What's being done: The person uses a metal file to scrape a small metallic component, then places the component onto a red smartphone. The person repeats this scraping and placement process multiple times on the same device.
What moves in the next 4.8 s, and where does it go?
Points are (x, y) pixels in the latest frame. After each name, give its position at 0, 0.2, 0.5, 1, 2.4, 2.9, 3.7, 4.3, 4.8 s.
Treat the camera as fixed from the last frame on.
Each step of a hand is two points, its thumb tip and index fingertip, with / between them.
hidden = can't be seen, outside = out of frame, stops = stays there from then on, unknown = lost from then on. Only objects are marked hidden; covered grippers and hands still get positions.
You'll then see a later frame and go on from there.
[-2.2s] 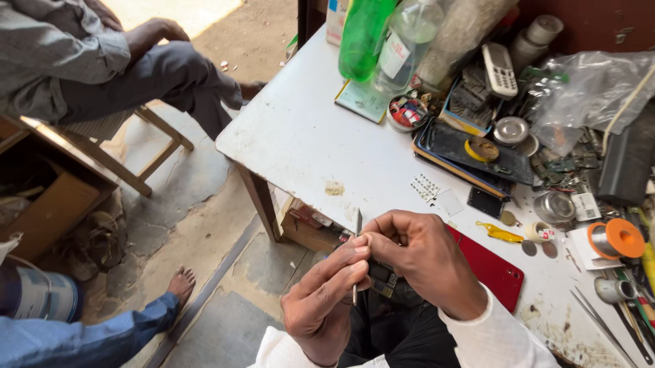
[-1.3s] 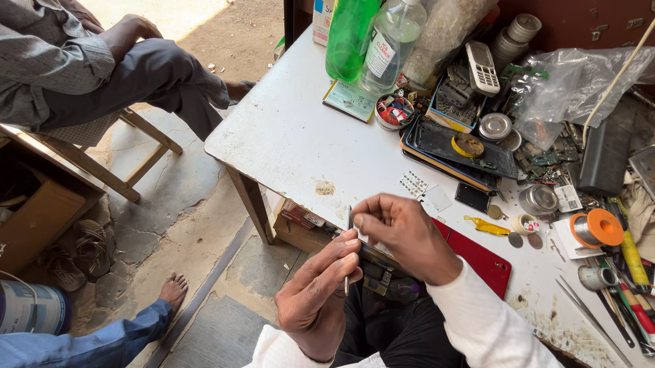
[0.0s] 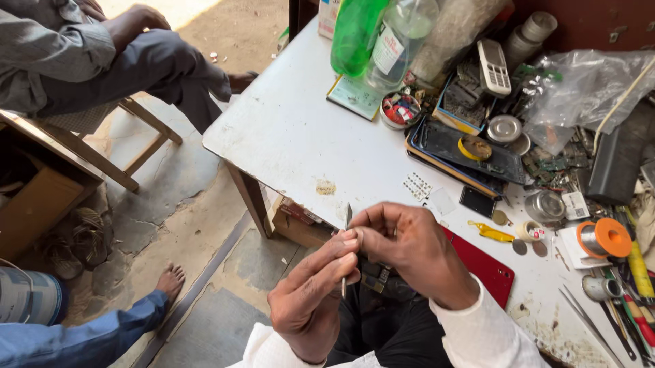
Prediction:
right hand: (358, 228)/(354, 226) (354, 228)/(349, 225) (359, 218)/(354, 217) (354, 220)/(353, 226) (352, 217)/(350, 223) (351, 206)/(348, 210) (370, 218)/(362, 199) (357, 220)/(348, 210) (355, 218)/(350, 218)

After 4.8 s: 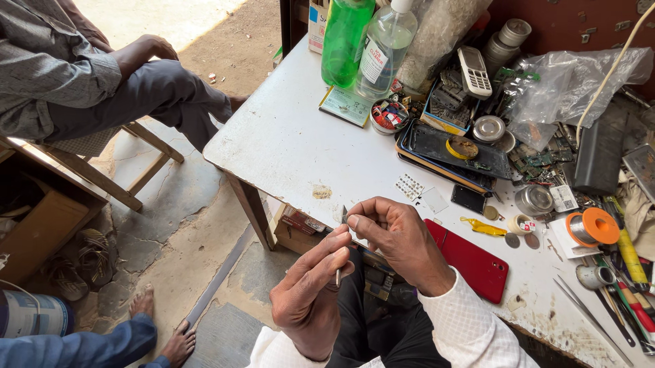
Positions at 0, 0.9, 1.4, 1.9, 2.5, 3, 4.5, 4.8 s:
right hand: (352, 221)/(349, 221) (348, 222)/(343, 227) (345, 221)/(342, 225) (349, 219)/(347, 222) (350, 217)/(350, 220) (349, 217)/(350, 222) (344, 207)/(342, 211) (347, 210)/(346, 216)

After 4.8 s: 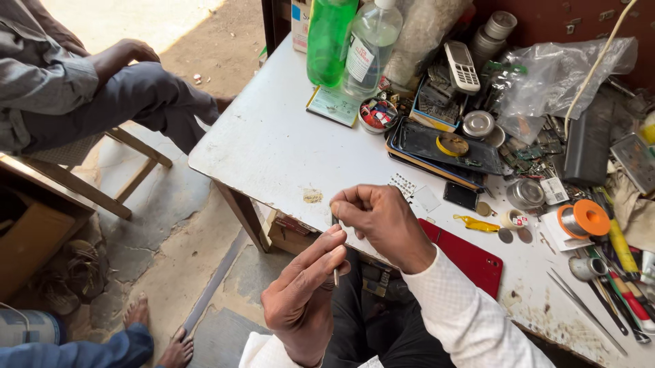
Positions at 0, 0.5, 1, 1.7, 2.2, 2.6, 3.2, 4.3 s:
flat metal file: (335, 235) (339, 233) (313, 188) (327, 183) stops
small metallic component: hidden (341, 214) (362, 264) (392, 337) (408, 332) (409, 335) (417, 331) hidden
left hand: (335, 266)/(340, 248) (339, 266)/(345, 248) (293, 201)/(288, 187) (377, 353)/(377, 321) (398, 331)/(404, 332) (362, 297)/(373, 299) (408, 330)/(411, 329) (419, 305)/(396, 289)
right hand: (340, 212)/(339, 219) (338, 209)/(337, 216) (393, 242)/(383, 246) (414, 348)/(441, 326) (416, 342)/(434, 318) (418, 345)/(440, 314) (421, 345)/(427, 339) outside

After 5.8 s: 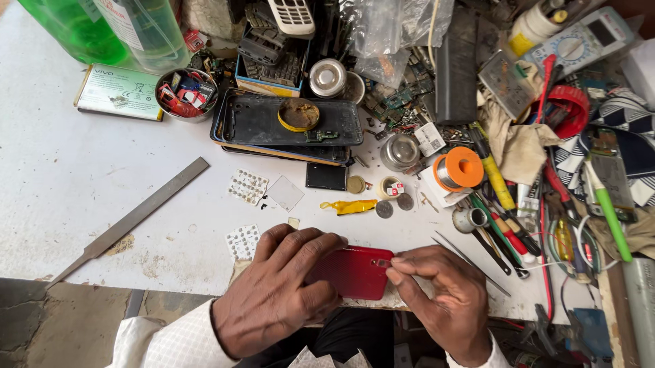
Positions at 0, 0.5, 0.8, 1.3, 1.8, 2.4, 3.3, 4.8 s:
small metallic component: (385, 264) (379, 253) (377, 248) (375, 247) (377, 247) (379, 241) (376, 240) hidden
red smartphone: (336, 270) (330, 263) (327, 261) (327, 261) (327, 261) (327, 261) (327, 261) (331, 253)
left hand: (328, 313)/(327, 294) (335, 301)/(329, 278) (338, 297)/(347, 265) (334, 296)/(359, 257) (333, 297)/(373, 248) (335, 292)/(376, 248) (352, 264)/(335, 231) (373, 251)/(360, 227)
right hand: (395, 277)/(399, 263) (391, 265)/(391, 254) (391, 260)/(388, 253) (387, 258)/(385, 252) (386, 258)/(382, 250) (382, 244)/(391, 209) (381, 245)/(403, 204) (399, 248)/(398, 230)

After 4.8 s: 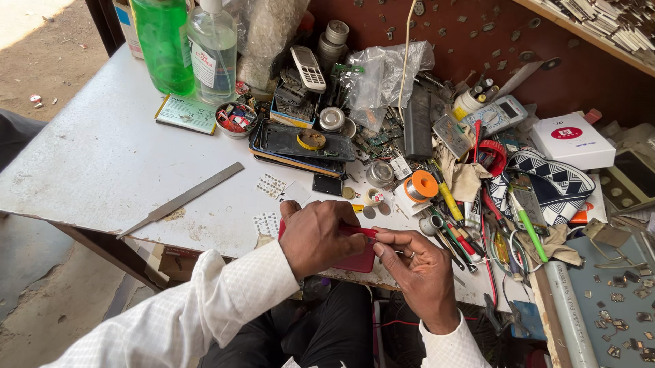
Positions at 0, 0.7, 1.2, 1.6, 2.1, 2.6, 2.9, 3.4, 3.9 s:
flat metal file: (185, 197) (185, 197) (185, 197) (185, 197) (185, 197) (185, 197) (191, 198) (159, 234) (222, 261)
left hand: (360, 246)/(349, 231) (357, 244)/(348, 230) (349, 244)/(347, 228) (345, 247)/(348, 231) (350, 247)/(352, 236) (239, 211)/(212, 185) (152, 230)/(134, 218) (114, 255)/(101, 249) (200, 281)/(196, 265)
right hand: (380, 249)/(379, 236) (376, 248)/(375, 237) (372, 250)/(373, 237) (374, 251)/(373, 239) (391, 247)/(389, 239) (373, 241)/(364, 228) (320, 230)/(310, 228) (306, 219)/(297, 218) (310, 228)/(300, 222)

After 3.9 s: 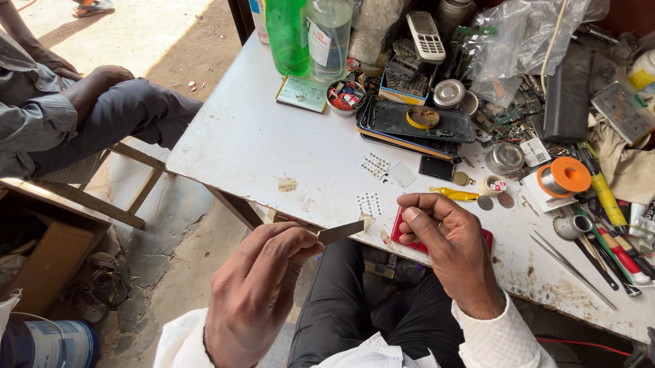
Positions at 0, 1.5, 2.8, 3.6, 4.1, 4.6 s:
flat metal file: (327, 236) (353, 250) (352, 252) (356, 252) (359, 244) (359, 242)
left hand: (307, 250)/(305, 235) (360, 290)/(359, 267) (356, 292)/(360, 272) (366, 291)/(371, 271) (363, 284)/(375, 267) (360, 285)/(375, 267)
right hand: (412, 213)/(401, 205) (368, 239)/(364, 241) (374, 239)/(368, 236) (375, 250)/(369, 244) (376, 242)/(371, 239) (376, 241)/(371, 240)

